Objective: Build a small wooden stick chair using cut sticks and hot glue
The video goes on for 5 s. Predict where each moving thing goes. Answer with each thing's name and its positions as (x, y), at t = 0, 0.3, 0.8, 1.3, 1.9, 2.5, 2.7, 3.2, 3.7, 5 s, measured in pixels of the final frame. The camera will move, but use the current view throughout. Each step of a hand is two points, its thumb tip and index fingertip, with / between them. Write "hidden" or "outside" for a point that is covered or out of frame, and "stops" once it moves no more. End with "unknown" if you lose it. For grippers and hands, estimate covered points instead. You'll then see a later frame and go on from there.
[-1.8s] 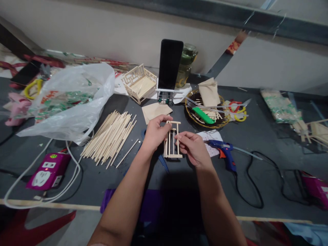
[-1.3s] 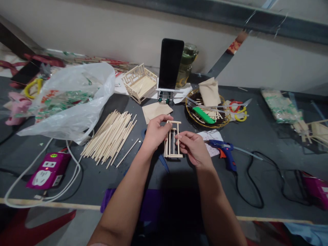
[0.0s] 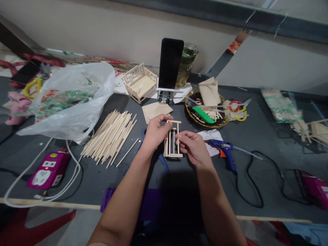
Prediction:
small wooden stick chair frame: (173, 139) (173, 139) (173, 139) (173, 139) (173, 139) (173, 139) (173, 139) (172, 139) (165, 137) (168, 121)
left hand: (172, 124)/(173, 120) (172, 124)/(173, 120) (172, 124)/(173, 120) (172, 124)/(173, 119) (172, 124)/(174, 120) (171, 124)/(173, 119) (172, 124)/(174, 120) (174, 128)/(172, 118) (162, 132)/(158, 116) (155, 114)/(150, 113)
right hand: (176, 135)/(176, 138) (176, 135)/(176, 137) (176, 135)/(177, 137) (176, 135)/(176, 137) (177, 136)/(177, 138) (177, 135)/(176, 137) (179, 133)/(177, 136) (183, 130)/(179, 133) (201, 126)/(199, 122) (176, 137)/(178, 120)

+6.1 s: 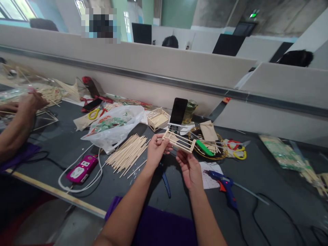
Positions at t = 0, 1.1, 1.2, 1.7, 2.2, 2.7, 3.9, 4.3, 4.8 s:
small wooden stick chair frame: (179, 141) (178, 142) (178, 144) (175, 144) (172, 141) (174, 148) (170, 148) (167, 147) (171, 148)
left hand: (170, 138)/(164, 138) (171, 138)/(165, 135) (171, 139)/(165, 135) (171, 142)/(167, 137) (168, 141)/(166, 137) (171, 145)/(172, 141) (171, 152)/(164, 145) (169, 152)/(163, 145) (175, 155)/(170, 143)
right hand: (188, 152)/(184, 149) (185, 153)/(184, 148) (182, 154)/(185, 147) (180, 156)/(187, 147) (212, 158)/(213, 158) (206, 151)/(213, 133) (179, 173)/(179, 166) (182, 168)/(184, 160) (180, 160)/(183, 151)

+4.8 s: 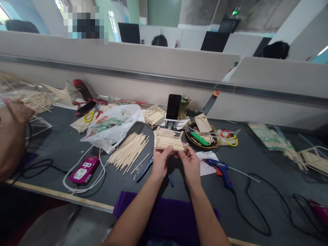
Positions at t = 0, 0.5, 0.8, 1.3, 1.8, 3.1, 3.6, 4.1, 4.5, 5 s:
small wooden stick chair frame: (170, 141) (169, 141) (168, 139) (173, 146) (176, 147) (179, 150) (178, 150) (179, 152) stops
left hand: (174, 145)/(168, 136) (176, 148)/(163, 138) (173, 148)/(163, 137) (176, 153)/(168, 139) (178, 154)/(172, 138) (177, 160)/(176, 141) (178, 160)/(176, 141) (172, 161)/(169, 139) (144, 157)/(144, 168) (141, 165)/(139, 167)
right hand: (179, 150)/(181, 143) (178, 151)/(175, 148) (176, 158)/(173, 159) (170, 173)/(166, 177) (168, 175)/(163, 177) (165, 177)/(163, 178) (165, 178)/(164, 180) (166, 185)/(169, 189) (188, 175)/(183, 173) (171, 196)/(164, 192)

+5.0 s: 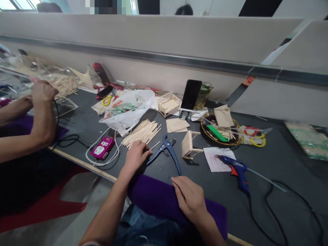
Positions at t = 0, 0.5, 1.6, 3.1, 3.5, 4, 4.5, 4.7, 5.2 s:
long wooden stick: (153, 147) (159, 150) (202, 147) hidden (179, 111) (144, 134) hidden hidden hidden
green utility knife: (217, 133) (217, 133) (217, 133) (217, 133) (217, 133) (217, 133) (217, 133) (213, 129) (223, 113)
left hand: (150, 150)/(148, 152) (158, 154)/(156, 158) (198, 121)/(196, 125) (195, 112)/(195, 115) (182, 108)/(183, 114) (147, 133)/(145, 134) (173, 112)/(172, 113) (177, 115)/(175, 116) (179, 115)/(177, 116)
right hand: (177, 184)/(171, 179) (174, 176)/(168, 172) (205, 156)/(206, 161) (239, 129)/(234, 129) (224, 121)/(217, 118) (239, 134)/(237, 135) (225, 131)/(222, 134) (216, 134)/(218, 133) (225, 118)/(227, 117)

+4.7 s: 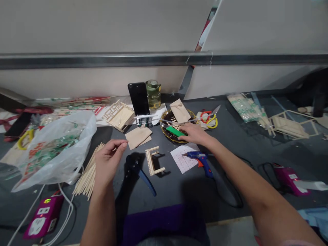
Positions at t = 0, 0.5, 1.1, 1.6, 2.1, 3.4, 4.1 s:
green utility knife: (175, 132) (178, 114) (178, 118) stops
left hand: (127, 144)/(127, 143) (129, 144)/(129, 142) (135, 130)/(137, 129) (133, 133)/(135, 132) (138, 132)/(139, 132) (152, 140)/(154, 140) (155, 144)/(158, 145)
right hand: (179, 136)/(180, 133) (181, 118)/(183, 116) (177, 131)/(178, 134) (188, 131)/(185, 133) (184, 134)/(185, 136) (162, 153)/(167, 155) (156, 159)/(161, 161)

